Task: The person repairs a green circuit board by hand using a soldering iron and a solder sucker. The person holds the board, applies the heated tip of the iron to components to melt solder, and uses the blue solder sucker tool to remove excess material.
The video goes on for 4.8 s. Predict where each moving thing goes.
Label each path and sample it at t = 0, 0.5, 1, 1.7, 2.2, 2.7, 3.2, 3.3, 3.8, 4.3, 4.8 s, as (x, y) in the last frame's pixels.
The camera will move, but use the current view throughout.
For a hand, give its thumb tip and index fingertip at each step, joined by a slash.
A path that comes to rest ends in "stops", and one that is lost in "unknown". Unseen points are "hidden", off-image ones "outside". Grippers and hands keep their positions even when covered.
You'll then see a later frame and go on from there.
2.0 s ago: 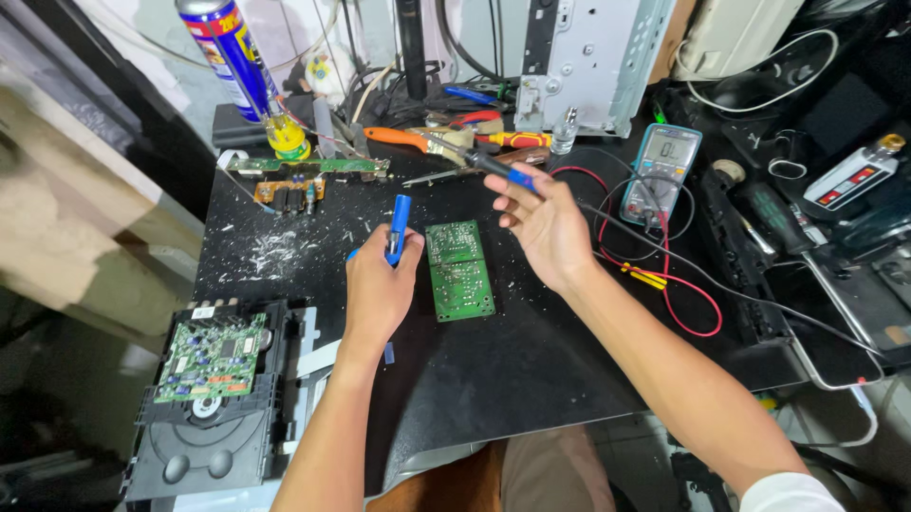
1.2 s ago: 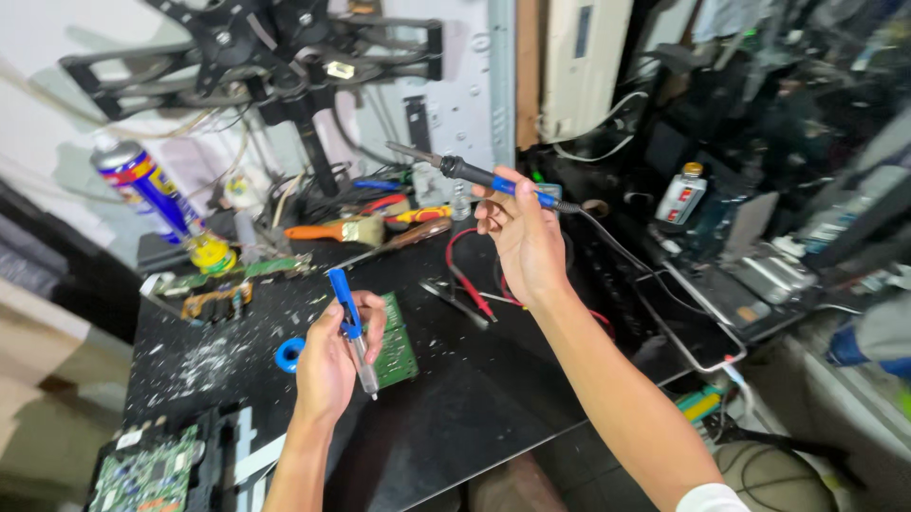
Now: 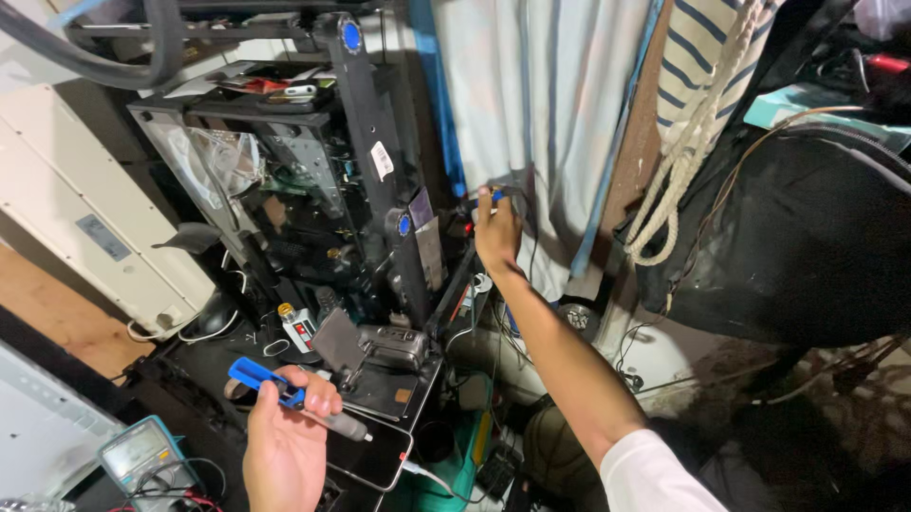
blue-handled soldering iron: (491, 198) (474, 196) (456, 201) hidden hidden hidden hidden hidden hidden hidden hidden
blue and silver solder sucker: (296, 398) (282, 400) (229, 426) outside outside outside outside outside outside outside outside
left hand: (263, 385)/(299, 382) (247, 384)/(283, 384) (194, 412)/(227, 408) outside outside outside outside outside outside outside outside
right hand: (485, 191)/(491, 194) (462, 193)/(472, 191) (447, 219)/(450, 226) outside outside outside outside outside outside outside outside

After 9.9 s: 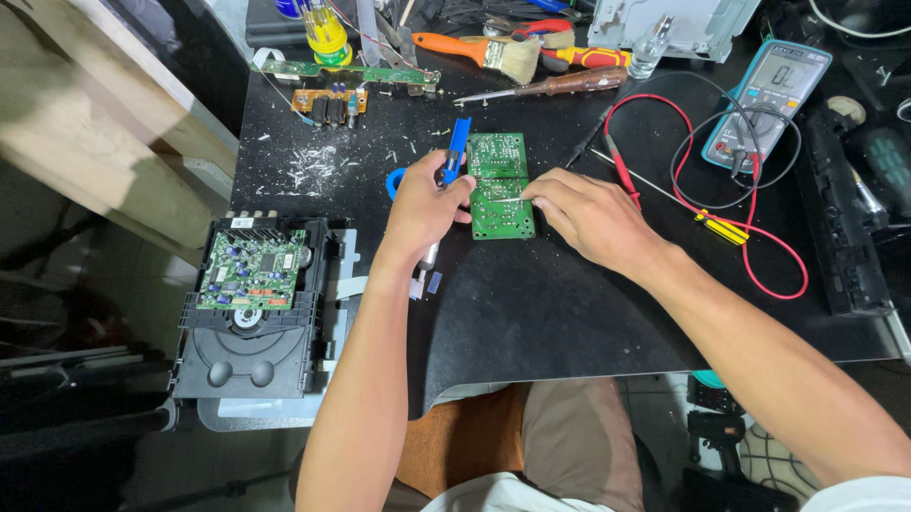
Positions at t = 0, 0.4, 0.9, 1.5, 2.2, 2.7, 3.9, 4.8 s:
blue and silver solder sucker: (447, 181) (441, 189) (440, 193) (437, 167) (447, 171) (449, 173) (470, 187) (482, 179)
green circuit board: (500, 186) (499, 182) (519, 165) (517, 152) (517, 151) (515, 158) (517, 185) (520, 176)
metal tweezers: (527, 199) (552, 172) (569, 157) (566, 163) (563, 162) (563, 166) (563, 178) (621, 180)
left hand: (474, 177)/(471, 166) (471, 174)/(467, 158) (480, 166)/(475, 150) (488, 161)/(477, 118) (508, 173)/(478, 119) (508, 171)/(478, 126) (508, 191)/(488, 163) (452, 130)/(456, 125)
right hand: (538, 208)/(530, 197) (548, 189)/(544, 166) (565, 169)/(553, 152) (554, 188)/(553, 138) (554, 187)/(555, 140) (554, 191)/(553, 143) (552, 201)/(545, 174) (588, 186)/(588, 170)

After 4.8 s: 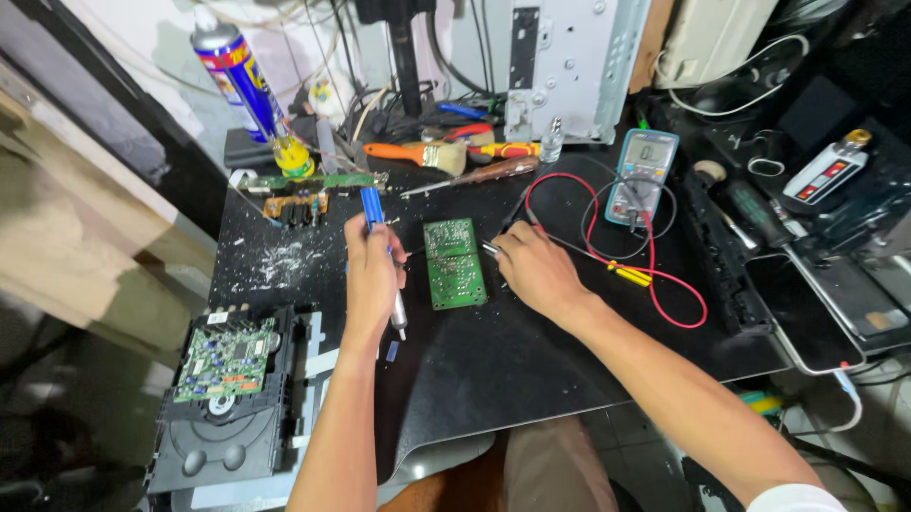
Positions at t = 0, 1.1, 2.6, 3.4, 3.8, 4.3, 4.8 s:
blue-handled soldering iron: hidden outside outside (532, 180) (474, 189) stops
blue and silver solder sucker: (386, 260) hidden hidden (364, 286) stops
left hand: (379, 223)/(385, 219) (696, 223)/(686, 211) (871, 238)/(872, 232) (412, 240)/(419, 221) (364, 264)/(377, 233) (347, 261)/(339, 232) (365, 241)/(359, 226)
right hand: (499, 256)/(498, 244) (856, 177)/(867, 174) outside (552, 181)/(551, 173) (502, 186)/(497, 182) stops

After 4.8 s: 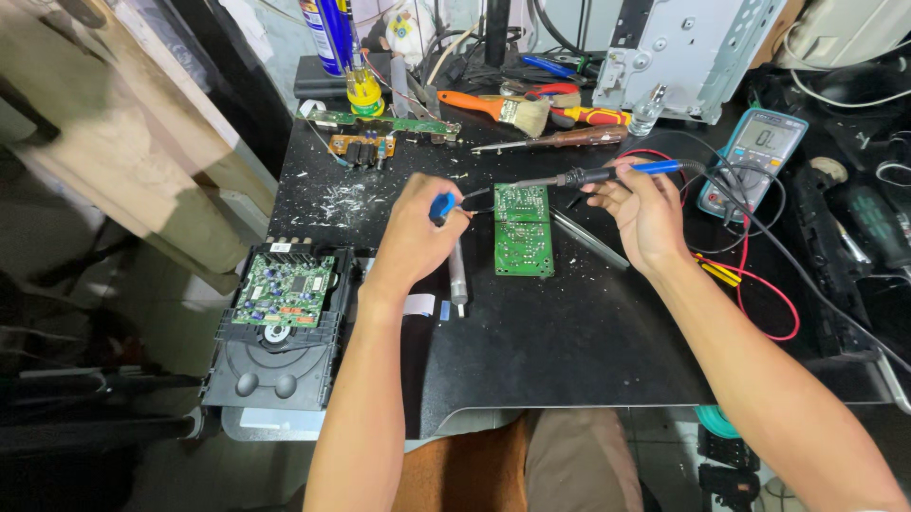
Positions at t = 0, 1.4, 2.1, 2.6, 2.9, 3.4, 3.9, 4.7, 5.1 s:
blue-handled soldering iron: (591, 175) (600, 196) (594, 200) stops
small blue solder spool: (443, 208) (476, 232) stops
left hand: (458, 210)/(453, 192) (492, 244)/(491, 219) stops
right hand: (624, 166)/(613, 167) (622, 176)/(619, 177) (615, 183)/(610, 184) (609, 180)/(607, 185) (608, 179)/(604, 188) (606, 179)/(603, 189) (606, 178)/(603, 191) (611, 179)/(608, 185) (611, 180)/(608, 186)

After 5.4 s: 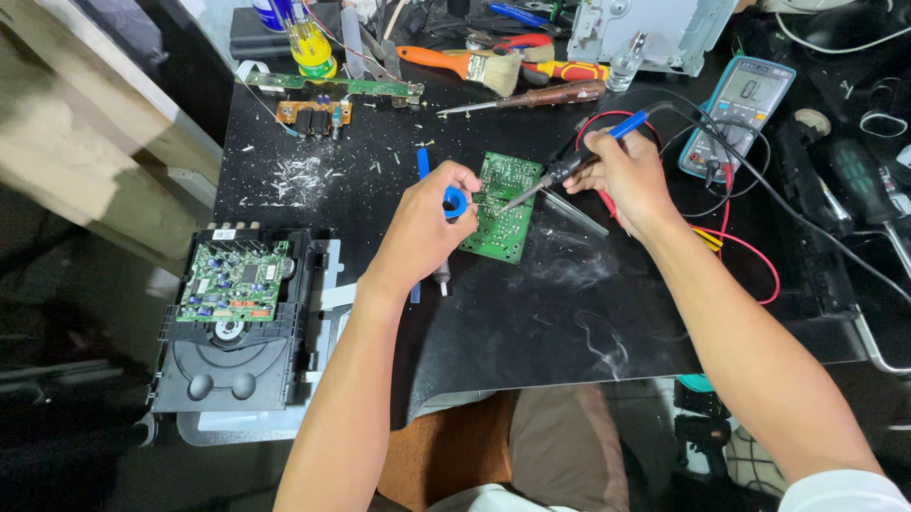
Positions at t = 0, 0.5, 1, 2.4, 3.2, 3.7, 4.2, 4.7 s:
blue-handled soldering iron: (571, 165) (570, 165) (569, 166) (569, 167) (570, 167) (574, 165) (583, 157) (595, 139)
small blue solder spool: (454, 202) (456, 207) (458, 209) (462, 210) (470, 213) (421, 191) (401, 188) (370, 200)
left hand: (474, 214)/(472, 188) (477, 217)/(473, 192) (479, 217)/(475, 193) (479, 220)/(478, 193) (482, 224)/(482, 196) (444, 187)/(435, 169) (401, 207)/(401, 168) (441, 196)/(420, 186)
right hand: (593, 137)/(588, 143) (591, 138)/(587, 145) (593, 138)/(589, 144) (591, 139)/(586, 144) (590, 141)/(586, 146) (598, 137)/(592, 144) (610, 128)/(605, 132) (624, 113)/(638, 101)

